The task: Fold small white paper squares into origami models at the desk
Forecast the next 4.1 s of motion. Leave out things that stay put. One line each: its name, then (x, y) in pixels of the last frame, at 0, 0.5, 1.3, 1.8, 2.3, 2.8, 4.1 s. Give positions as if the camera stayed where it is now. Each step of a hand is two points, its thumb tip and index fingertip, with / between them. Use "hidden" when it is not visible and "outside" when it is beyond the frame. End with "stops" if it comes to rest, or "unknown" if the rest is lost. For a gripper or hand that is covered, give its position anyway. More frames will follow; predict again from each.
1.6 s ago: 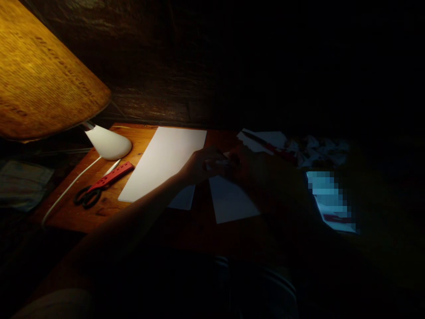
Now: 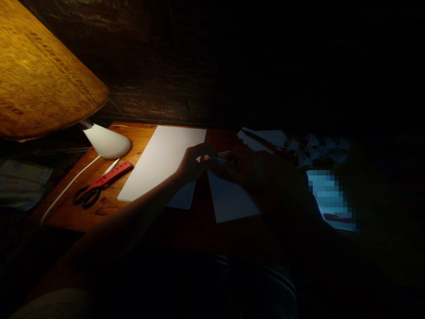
left hand: (221, 159)/(216, 161) (218, 161)/(217, 160) (216, 164)/(218, 164) (219, 161)/(216, 162) (220, 161)/(216, 163) (221, 160)/(217, 159) (219, 165)/(209, 168)

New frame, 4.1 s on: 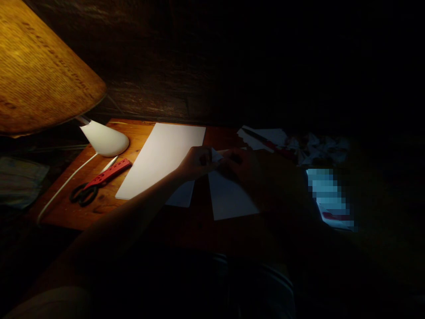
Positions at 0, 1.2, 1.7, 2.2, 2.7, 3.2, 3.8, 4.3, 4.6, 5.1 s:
small folded white paper: (216, 157) (219, 155) (222, 163) (220, 156) (220, 159) (218, 162) (217, 154) (220, 162) (217, 165) (219, 167)
left hand: (219, 164)/(208, 166) (219, 157)/(210, 153) (220, 163)/(215, 160) (217, 160)/(214, 156) (214, 160)/(216, 159) (219, 165)/(222, 162) (214, 155)/(216, 151) (218, 162)/(217, 152) (219, 171)/(222, 165) (218, 170)/(222, 169)
right hand: (220, 159)/(223, 163) (223, 156)/(225, 159) (223, 155)/(227, 159) (221, 157)/(223, 157) (228, 154)/(226, 154) (224, 164)/(224, 159) (222, 160)/(226, 160) (227, 167)/(232, 169) (228, 167)/(229, 162) (230, 161)/(230, 160)

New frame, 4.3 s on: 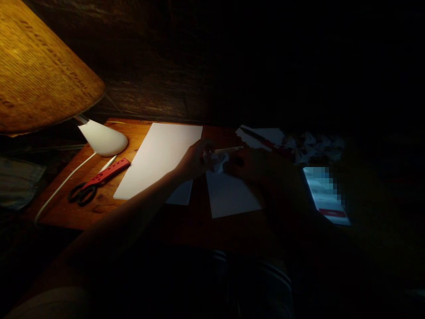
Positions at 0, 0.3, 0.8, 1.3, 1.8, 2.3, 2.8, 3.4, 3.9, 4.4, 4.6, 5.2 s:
left hand: (217, 161)/(216, 151) (218, 170)/(221, 164) (217, 169)/(221, 167) (217, 169)/(224, 167) (216, 169)/(223, 168) (215, 170)/(223, 167) (216, 169)/(223, 167) (217, 169)/(221, 168) (216, 169)/(225, 164) stops
right hand: (226, 166)/(231, 168) (227, 166)/(228, 161) (229, 160)/(229, 159) (230, 163)/(227, 160) (232, 162)/(229, 164) (228, 162)/(226, 162) (230, 164)/(225, 164) (233, 164)/(224, 165) (232, 164)/(226, 165) (233, 162)/(230, 165) (236, 163)/(229, 165) (238, 163)/(229, 166)

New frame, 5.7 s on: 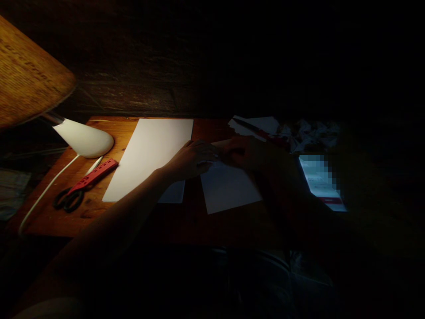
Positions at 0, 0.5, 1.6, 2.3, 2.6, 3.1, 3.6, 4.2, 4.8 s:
right hand: (232, 155)/(221, 156) (229, 158)/(222, 161) (227, 156)/(221, 158) (222, 160)/(219, 162) (221, 157)/(219, 161) (226, 155)/(222, 157) (220, 157)/(218, 157) stops

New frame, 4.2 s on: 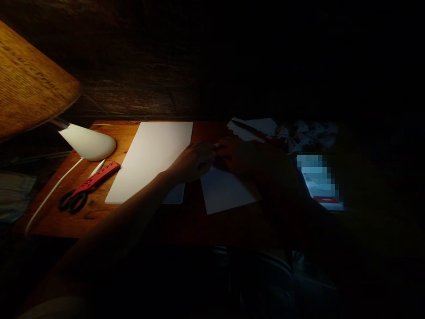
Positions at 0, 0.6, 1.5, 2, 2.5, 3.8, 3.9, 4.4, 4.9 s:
left hand: (208, 163)/(213, 164) (208, 163)/(217, 164) (209, 164)/(220, 167) (208, 164)/(223, 166) (208, 164)/(219, 167) stops
right hand: (222, 157)/(217, 162) (222, 158)/(220, 157) (223, 154)/(220, 156) (222, 154)/(221, 155) (221, 154)/(221, 155) (224, 150)/(223, 148) stops

